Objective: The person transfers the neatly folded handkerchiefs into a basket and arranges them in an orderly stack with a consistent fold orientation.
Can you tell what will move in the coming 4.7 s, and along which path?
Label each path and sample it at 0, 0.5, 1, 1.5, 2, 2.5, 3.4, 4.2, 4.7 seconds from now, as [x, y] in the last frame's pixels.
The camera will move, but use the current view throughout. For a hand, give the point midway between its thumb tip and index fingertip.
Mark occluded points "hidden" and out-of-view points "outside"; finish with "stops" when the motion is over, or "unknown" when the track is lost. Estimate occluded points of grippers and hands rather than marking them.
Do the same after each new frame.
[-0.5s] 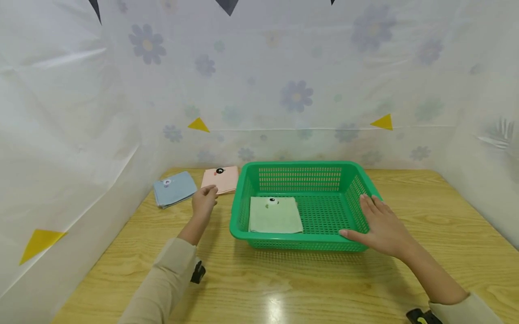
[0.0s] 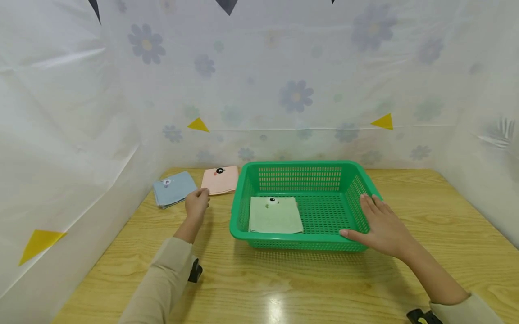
left hand: [209, 189] [204, 192] [202, 192] [201, 191] [197, 192] [198, 191] [204, 187] [204, 190] [206, 191]

